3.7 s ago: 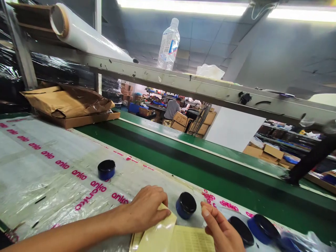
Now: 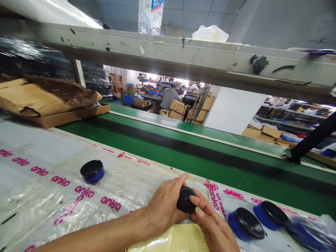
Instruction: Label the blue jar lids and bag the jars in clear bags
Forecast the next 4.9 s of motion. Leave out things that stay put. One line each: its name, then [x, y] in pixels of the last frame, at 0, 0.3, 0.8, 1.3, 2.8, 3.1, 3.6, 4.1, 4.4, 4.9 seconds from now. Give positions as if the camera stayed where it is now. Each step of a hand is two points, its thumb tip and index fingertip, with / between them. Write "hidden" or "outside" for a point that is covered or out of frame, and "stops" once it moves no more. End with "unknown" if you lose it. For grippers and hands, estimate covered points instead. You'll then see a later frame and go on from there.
blue jar with black lid: [186, 200] [186, 200] [186, 199] [186, 198] [182, 189] stops
narrow yellow label sheet: [155, 241] [155, 241] [155, 241] [155, 241] [159, 238] [165, 244] [175, 236] [173, 225] [164, 218] [165, 210]
left hand: [189, 214]/[188, 176] [189, 215]/[188, 176] [188, 214]/[188, 177] [184, 213]/[187, 176] [169, 226]/[165, 212] [176, 233]/[172, 219] [185, 216]/[171, 219] [182, 209]/[169, 210] [169, 200]/[167, 188] outside/[248, 212]
right hand: [199, 206]/[191, 199] [197, 208]/[189, 199] [197, 209]/[190, 200] [194, 213]/[194, 196] [180, 219]/[179, 212] [181, 220]/[179, 222] [181, 219]/[181, 219] [204, 215]/[205, 215] [305, 244]/[277, 229] [292, 237]/[266, 220]

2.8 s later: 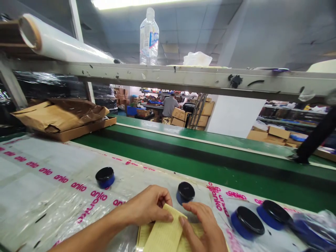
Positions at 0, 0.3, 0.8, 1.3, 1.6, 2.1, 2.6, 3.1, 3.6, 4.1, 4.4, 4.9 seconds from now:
narrow yellow label sheet: [165, 231] [170, 236] [178, 228] [177, 221] [170, 217] [170, 210] stops
left hand: [173, 220]/[170, 210] [179, 226]/[176, 215] [187, 210]/[176, 216] [184, 206]/[174, 210] [173, 200]/[171, 190] [254, 246]/[246, 208] [246, 234]/[244, 191] [240, 233]/[240, 188] [244, 235]/[243, 189] [247, 235]/[247, 190] [246, 236]/[247, 191] [245, 237]/[248, 194]
right hand: [184, 216]/[183, 210] [184, 215]/[183, 218] [184, 216]/[184, 214] [202, 209]/[203, 207] [290, 228]/[271, 221] [285, 227]/[265, 216] [276, 215]/[255, 207] [268, 216]/[249, 214] [271, 219]/[252, 219] [269, 219]/[252, 218] stops

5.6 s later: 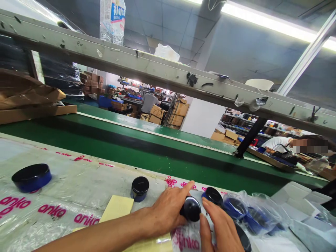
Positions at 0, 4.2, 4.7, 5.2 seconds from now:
blue jar with black lid: [191, 209] [183, 203] stops
small clear plastic bag: hidden [134, 239] [133, 221] [132, 208]
left hand: [186, 223]/[192, 184] [122, 237]/[127, 238] [108, 242]/[111, 238] [125, 194]/[127, 195]

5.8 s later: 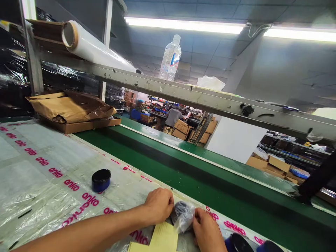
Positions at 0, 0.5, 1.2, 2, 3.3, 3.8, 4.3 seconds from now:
blue jar with black lid: [180, 213] [184, 219] [187, 214] [185, 218] [65, 139] [66, 156] [66, 156]
blue jar with black lid: [238, 245] [238, 245] [238, 245] [238, 245] hidden [218, 236] [212, 233]
small clear plastic bag: [183, 216] [186, 212] [188, 218] [186, 221] [61, 137] [69, 148] [69, 148]
left hand: [169, 208]/[173, 210] [180, 205]/[176, 209] [187, 206]/[185, 203] [182, 232]/[187, 199] [83, 131]/[86, 134] [89, 132]/[80, 130] outside/[153, 242]
right hand: [191, 215]/[191, 221] [191, 210]/[192, 218] [200, 204]/[198, 204] [191, 212]/[187, 207] unknown

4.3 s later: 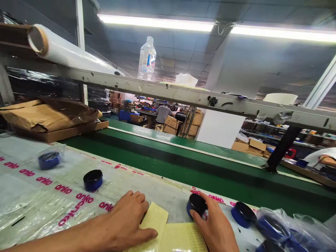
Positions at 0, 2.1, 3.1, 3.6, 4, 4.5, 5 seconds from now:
blue jar with black lid: [197, 206] [187, 200] stops
small clear plastic bag: hidden outside outside outside [229, 229] [194, 176] [190, 193]
left hand: [157, 232]/[146, 222] [186, 214]/[183, 209] outside outside [229, 219]/[217, 216] [182, 175]/[184, 178] [175, 197]/[179, 199]
right hand: [195, 209]/[197, 195] outside outside outside unknown

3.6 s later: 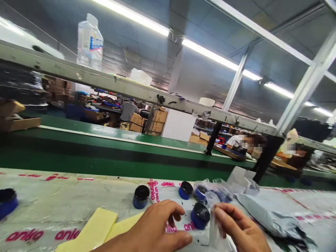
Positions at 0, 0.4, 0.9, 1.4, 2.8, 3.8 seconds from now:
blue jar with black lid: [141, 197] [141, 197] [141, 197] [141, 197] [154, 192] [172, 197]
small clear plastic bag: [218, 228] [167, 209] [147, 171] [143, 189] [156, 188] [173, 194]
left hand: [188, 241]/[186, 218] [167, 201]/[160, 201] [136, 173]/[138, 175] [128, 196]/[132, 198] [146, 176]/[148, 177] [99, 199]/[100, 198]

